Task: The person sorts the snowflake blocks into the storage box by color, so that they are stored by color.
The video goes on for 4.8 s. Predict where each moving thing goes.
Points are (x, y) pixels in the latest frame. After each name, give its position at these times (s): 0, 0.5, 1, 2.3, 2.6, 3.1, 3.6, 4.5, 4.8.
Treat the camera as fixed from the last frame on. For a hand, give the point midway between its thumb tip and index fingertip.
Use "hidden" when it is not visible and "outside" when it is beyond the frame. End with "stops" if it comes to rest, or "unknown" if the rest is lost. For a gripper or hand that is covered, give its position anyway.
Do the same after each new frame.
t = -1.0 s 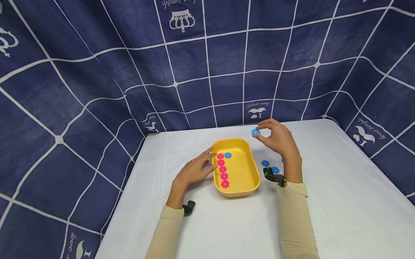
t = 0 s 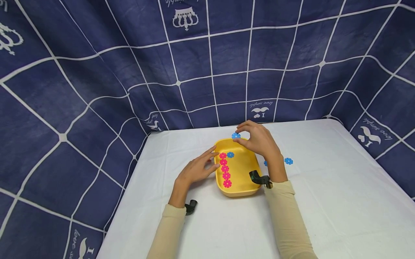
blue snowflake block: (236, 136) (233, 139) (231, 146) (230, 153) (229, 155) (229, 158) (230, 161) stops
right hand: (233, 138) (230, 140) (229, 147) (228, 156) (227, 158) (226, 161) (226, 163) (224, 159) (224, 155)

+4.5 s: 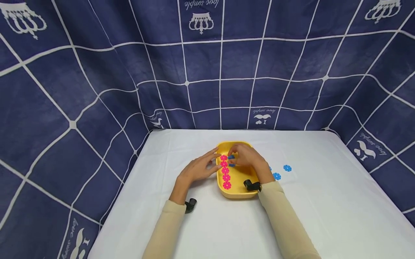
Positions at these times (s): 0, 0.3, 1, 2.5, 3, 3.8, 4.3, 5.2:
right hand: (227, 160) (227, 157) (228, 150) (237, 143) (255, 140) (284, 139) (280, 142) (274, 154)

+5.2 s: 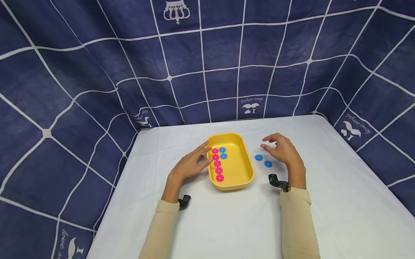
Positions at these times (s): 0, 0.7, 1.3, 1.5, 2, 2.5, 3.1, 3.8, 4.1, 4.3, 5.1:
blue snowflake block: (259, 158) (259, 158) (259, 157) (258, 157) (258, 156) (258, 152) (258, 146) (263, 138) (265, 136) (264, 136) (253, 136)
right hand: (262, 144) (259, 154) (258, 158) (258, 158) (257, 158) (257, 154) (258, 148) (264, 140) (265, 138) (265, 137) (252, 138)

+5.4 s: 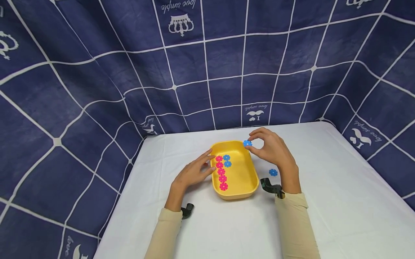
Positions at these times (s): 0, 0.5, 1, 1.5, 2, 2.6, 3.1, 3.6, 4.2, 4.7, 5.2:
blue snowflake block: (248, 144) (238, 146) (228, 149) (228, 151) (228, 154) (227, 156) (225, 158) (226, 164) (227, 168) (228, 171) (227, 172)
right hand: (247, 145) (236, 148) (227, 151) (227, 153) (226, 155) (225, 158) (222, 161) (223, 168) (225, 172) (226, 176) (225, 176)

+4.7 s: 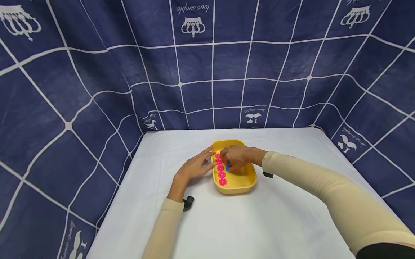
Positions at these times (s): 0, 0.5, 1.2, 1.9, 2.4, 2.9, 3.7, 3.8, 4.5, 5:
right hand: (227, 172) (226, 172) (225, 167) (231, 158) (233, 161) (242, 160) (260, 159) (263, 159) (272, 161) (271, 169)

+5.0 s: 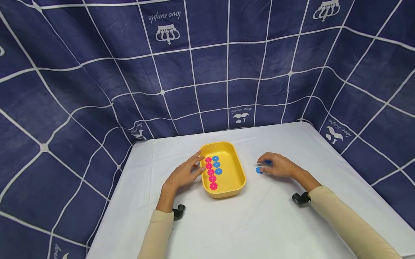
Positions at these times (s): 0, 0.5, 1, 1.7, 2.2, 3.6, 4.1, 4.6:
blue snowflake block: (259, 170) (259, 170) (259, 170) (259, 171) (258, 170) (259, 157) (252, 158) (240, 159)
right hand: (258, 168) (259, 172) (259, 173) (259, 175) (259, 173) (259, 160) (251, 161) (240, 162)

